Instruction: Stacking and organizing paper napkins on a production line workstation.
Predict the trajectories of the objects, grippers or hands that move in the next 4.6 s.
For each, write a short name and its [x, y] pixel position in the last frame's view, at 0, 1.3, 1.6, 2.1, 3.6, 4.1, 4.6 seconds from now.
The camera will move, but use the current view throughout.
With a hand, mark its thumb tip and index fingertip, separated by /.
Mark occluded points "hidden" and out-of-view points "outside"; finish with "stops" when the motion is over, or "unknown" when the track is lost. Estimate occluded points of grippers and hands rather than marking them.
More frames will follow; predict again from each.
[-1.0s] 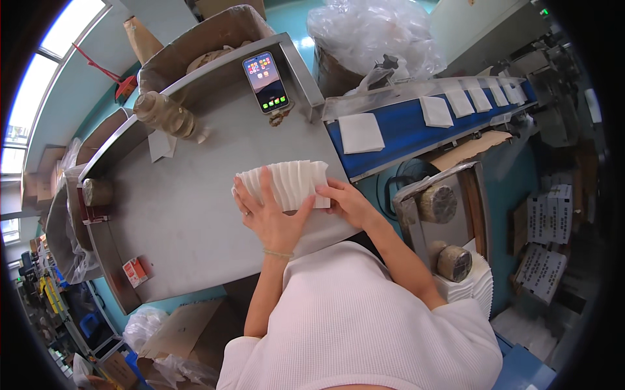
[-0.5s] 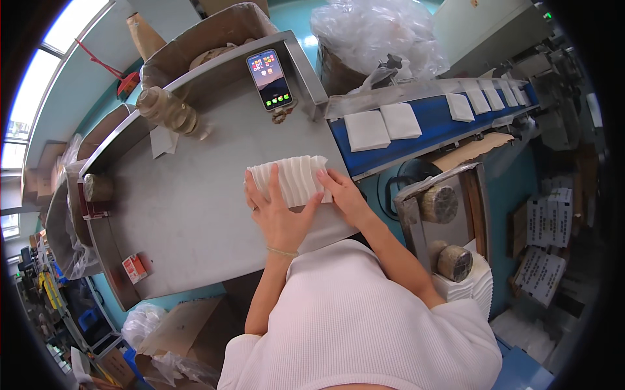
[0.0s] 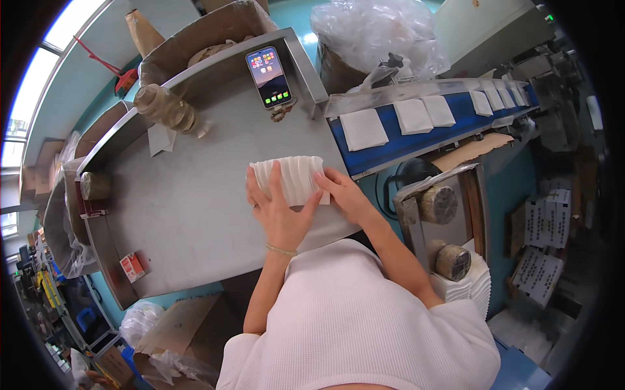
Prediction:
stack of white folded napkins: [288, 179] [278, 180] [306, 175] [294, 178] [283, 178] [269, 180] [300, 174]
white folded napkin: [363, 130] [320, 180] hidden hidden hidden hidden hidden
white folded napkin: hidden [389, 122] [389, 122] [336, 145] hidden hidden hidden
white folded napkin: hidden [421, 112] [421, 112] [421, 112] [313, 178] hidden hidden
white folded napkin: hidden hidden hidden hidden [342, 132] [317, 147] hidden
left hand: [310, 194]/[277, 164] [299, 195]/[275, 164] [315, 193]/[284, 162] [306, 194]/[273, 162] [299, 190]/[271, 170] [281, 194]/[261, 177] [326, 198]/[298, 165]
right hand: [318, 174]/[310, 176] [324, 183]/[318, 184] [322, 170]/[320, 171] [346, 160]/[338, 162] [315, 190]/[309, 191] [319, 166]/[311, 166] [307, 173]/[312, 168]

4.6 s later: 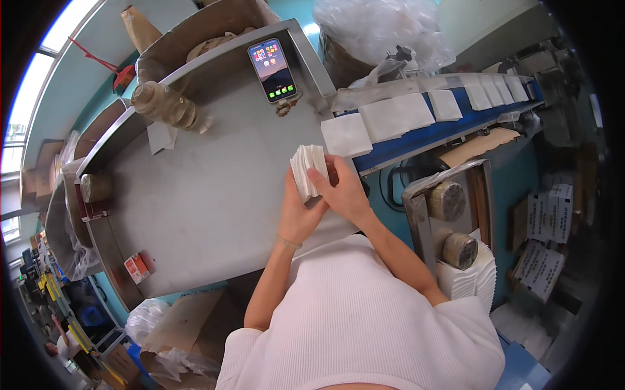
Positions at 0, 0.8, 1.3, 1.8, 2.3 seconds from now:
white folded napkin: [383, 120] [383, 120] [324, 168] hidden hidden
left hand: [335, 196]/[306, 161] [308, 193]/[286, 169] [336, 200]/[298, 161] [308, 184]/[297, 165] [310, 177]/[305, 151]
right hand: [316, 170]/[320, 164] [357, 146]/[344, 148] [320, 165]/[321, 162] [370, 146]/[367, 153] [322, 174]/[322, 148]

